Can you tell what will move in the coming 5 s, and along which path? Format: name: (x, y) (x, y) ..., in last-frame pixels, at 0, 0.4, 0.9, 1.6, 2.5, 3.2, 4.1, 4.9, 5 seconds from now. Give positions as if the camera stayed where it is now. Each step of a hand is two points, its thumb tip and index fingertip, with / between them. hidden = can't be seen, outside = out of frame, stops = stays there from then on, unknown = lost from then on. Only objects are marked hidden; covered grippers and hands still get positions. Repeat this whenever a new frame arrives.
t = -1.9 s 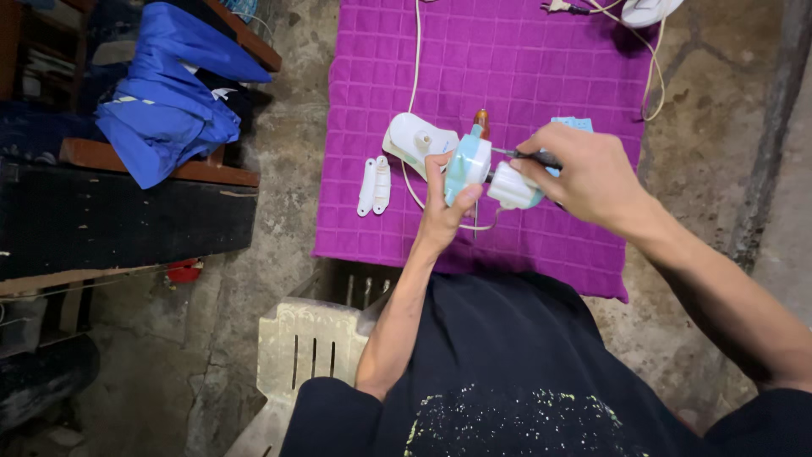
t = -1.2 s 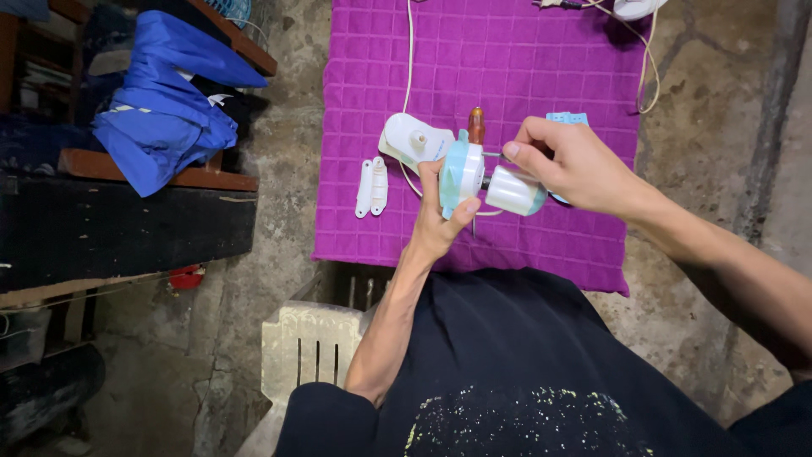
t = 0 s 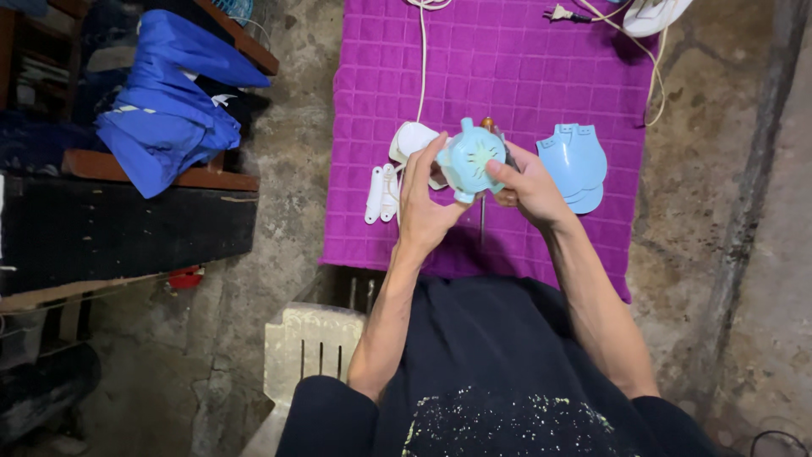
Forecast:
blue and white fan motor with cord: (473, 161) (490, 165) (498, 210) (489, 222) stops
white fan clamp base: (414, 143) (414, 143) (433, 141) (434, 88) (504, 106) (544, 157) (550, 167) (569, 202) (525, 193)
small dark-handled screwdriver: (507, 156) (518, 197) hidden hidden (608, 108) (541, 181) (555, 185) (603, 138) (582, 134)
left hand: (478, 195)/(443, 136) (425, 143)/(424, 122) (436, 162)/(450, 116) (411, 89)/(429, 96) (436, 124)/(484, 151) (522, 188)/(504, 133) (515, 196)/(490, 144) (537, 261)/(497, 172) (493, 241)/(455, 115)
right hand: (491, 164)/(477, 151) (524, 158)/(512, 171) (529, 187)/(524, 214) (535, 153)/(532, 188) (569, 99)/(585, 125) (550, 128)/(540, 115) (552, 136)/(540, 122) (583, 173)/(562, 155) (552, 149)/(542, 156)

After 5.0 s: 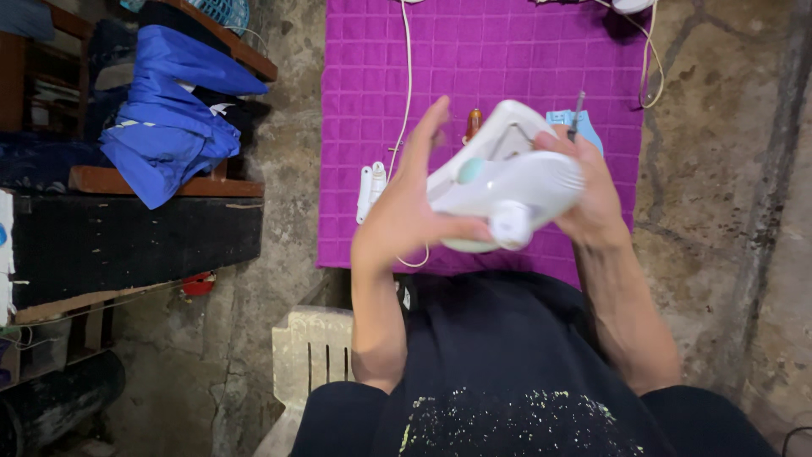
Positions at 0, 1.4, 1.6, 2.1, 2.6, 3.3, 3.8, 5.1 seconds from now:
white fan clamp base: (505, 184) (458, 138) stops
small dark-handled screwdriver: (575, 122) (491, 155) (484, 149) (480, 148) (502, 162) (484, 152) (527, 168) hidden
left hand: (484, 235)/(440, 111) (460, 154)/(440, 109) (464, 154)/(441, 111) (462, 153)/(441, 111) (450, 149)/(438, 109) (464, 154)/(442, 108) (454, 155)/(441, 113) (487, 162)/(430, 120)
right hand: (546, 138)/(537, 147) (485, 160)/(496, 155) (484, 158)/(497, 152) (477, 156)/(490, 150) (494, 163)/(506, 162) (478, 157)/(493, 153) (520, 160)/(527, 162) (492, 152)/(499, 154)

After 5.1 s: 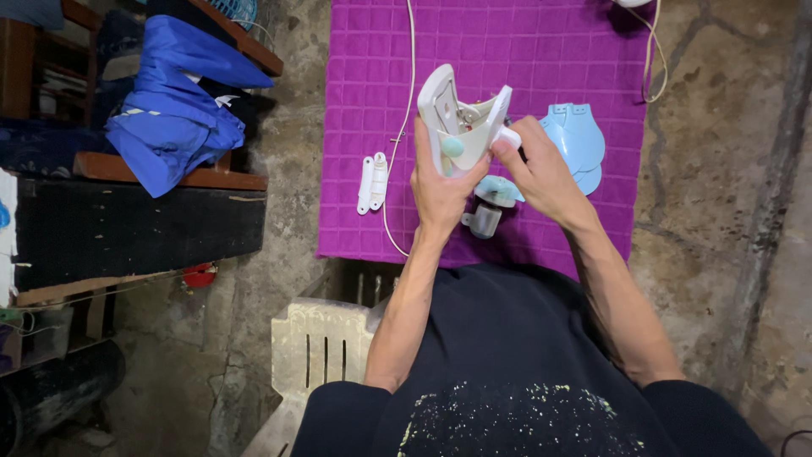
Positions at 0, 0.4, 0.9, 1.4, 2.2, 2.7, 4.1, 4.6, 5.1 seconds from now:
white fan clamp base: (464, 124) (474, 127) (493, 123) (498, 133) (499, 148) (500, 138) (508, 140) (494, 137) (489, 141)
small dark-handled screwdriver: hidden (525, 114) (518, 172) (522, 102) (535, 187) (555, 130) (542, 195) (543, 124) (523, 182)
left hand: (490, 154)/(434, 111) (496, 165)/(442, 105) (492, 155)/(447, 120) (492, 167)/(450, 132) (498, 175)/(450, 147) (503, 178)/(448, 131) (508, 180)/(459, 134) (497, 173)/(448, 131) (493, 175)/(445, 137)
right hand: (496, 144)/(501, 146) (502, 161)/(517, 143) (533, 131)/(509, 174) (521, 152)/(505, 147) (533, 152)/(502, 159) (524, 168)/(531, 145) (550, 146)/(520, 182) (518, 170)/(520, 147) (537, 147)/(500, 177)

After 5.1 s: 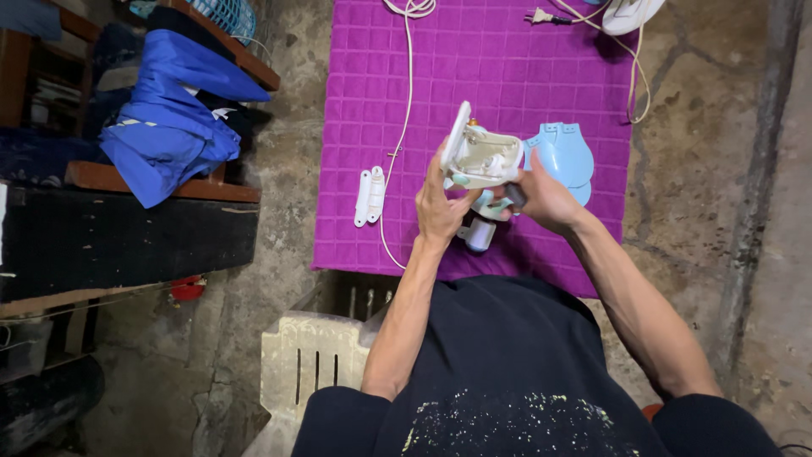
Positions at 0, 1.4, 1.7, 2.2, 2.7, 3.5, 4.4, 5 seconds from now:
blue and white fan motor with cord: (485, 221) (485, 221) (485, 221) (485, 221) (485, 221) (485, 221) (485, 221) (498, 204)
white fan clamp base: (481, 152) (451, 93) (452, 104) (447, 94) (443, 99) (450, 122) (360, 90) (374, 85)
small dark-handled screwdriver: (514, 193) (487, 157) stops
left hand: (484, 185)/(439, 147) (474, 139)/(419, 94) (467, 139)/(423, 95) (468, 141)/(414, 100) (470, 145)/(417, 101) (448, 174)/(447, 102) (349, 97)/(355, 101) (380, 115)/(368, 134)
right hand: (527, 159)/(492, 188) (502, 92)/(482, 119) (481, 108)/(478, 139) (507, 90)/(489, 118) (503, 99)/(501, 129) (492, 110)/(493, 86) (503, 128)/(496, 126) (504, 200)/(519, 184)

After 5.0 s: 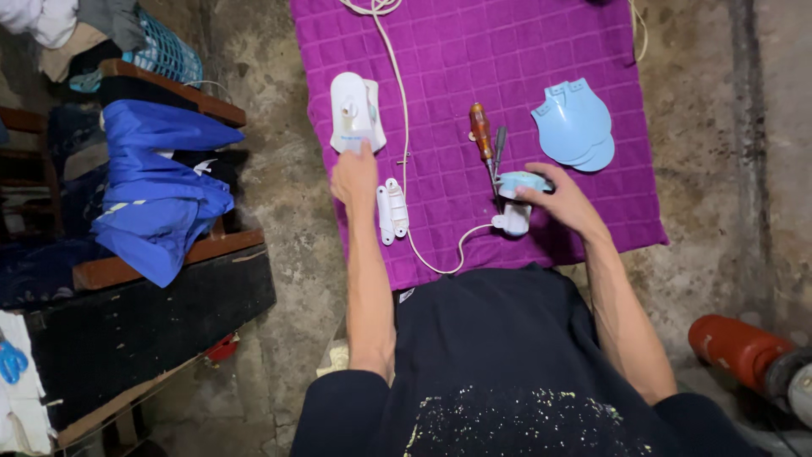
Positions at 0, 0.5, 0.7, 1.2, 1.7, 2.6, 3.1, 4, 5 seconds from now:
blue and white fan motor with cord: (519, 201) (538, 198) (539, 167) (510, 178) (477, 171) (445, 162) (434, 143) (429, 147) (439, 158)
small dark-handled screwdriver: (499, 145) (499, 145) (499, 145) (499, 145) (499, 145) (499, 145) (499, 145) (510, 154) (472, 196)
left hand: (368, 140)/(358, 159) (506, 191)/(499, 177) (503, 182)/(506, 173) (514, 191)/(496, 138) (427, 174)/(448, 163) (415, 158)/(436, 141) (405, 127)/(431, 116) (402, 134)/(426, 122) (382, 145)/(413, 115)
right hand: (520, 191)/(527, 168) (543, 171)/(526, 177) (558, 139)/(525, 150) (506, 157)/(494, 162) (496, 150)/(484, 169) (500, 139)/(491, 171) (488, 204)/(501, 202) (509, 144)/(520, 137) (469, 191)/(471, 177)

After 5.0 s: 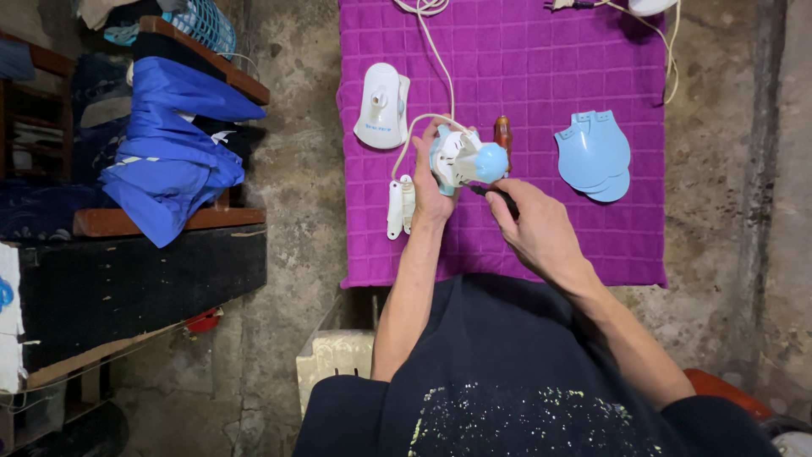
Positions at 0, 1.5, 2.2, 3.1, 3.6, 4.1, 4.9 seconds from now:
blue and white fan motor with cord: (464, 160) (497, 177) (487, 208) (497, 210) (493, 218) (492, 209) (487, 209)
small dark-handled screwdriver: (495, 196) (514, 199) (521, 203) (516, 187) (515, 185) (529, 177) (502, 195)
left hand: (410, 139)/(445, 117) (463, 145)/(470, 123) (450, 169)/(478, 149) (486, 164)/(519, 175) (488, 169)/(511, 195) (473, 161)/(514, 168) (472, 157)/(523, 160)
right hand: (488, 196)/(492, 184) (514, 209)/(513, 198) (513, 212)/(520, 204) (514, 196)/(528, 184) (526, 204)/(508, 186) (516, 185)/(520, 174) (511, 215)/(519, 191)

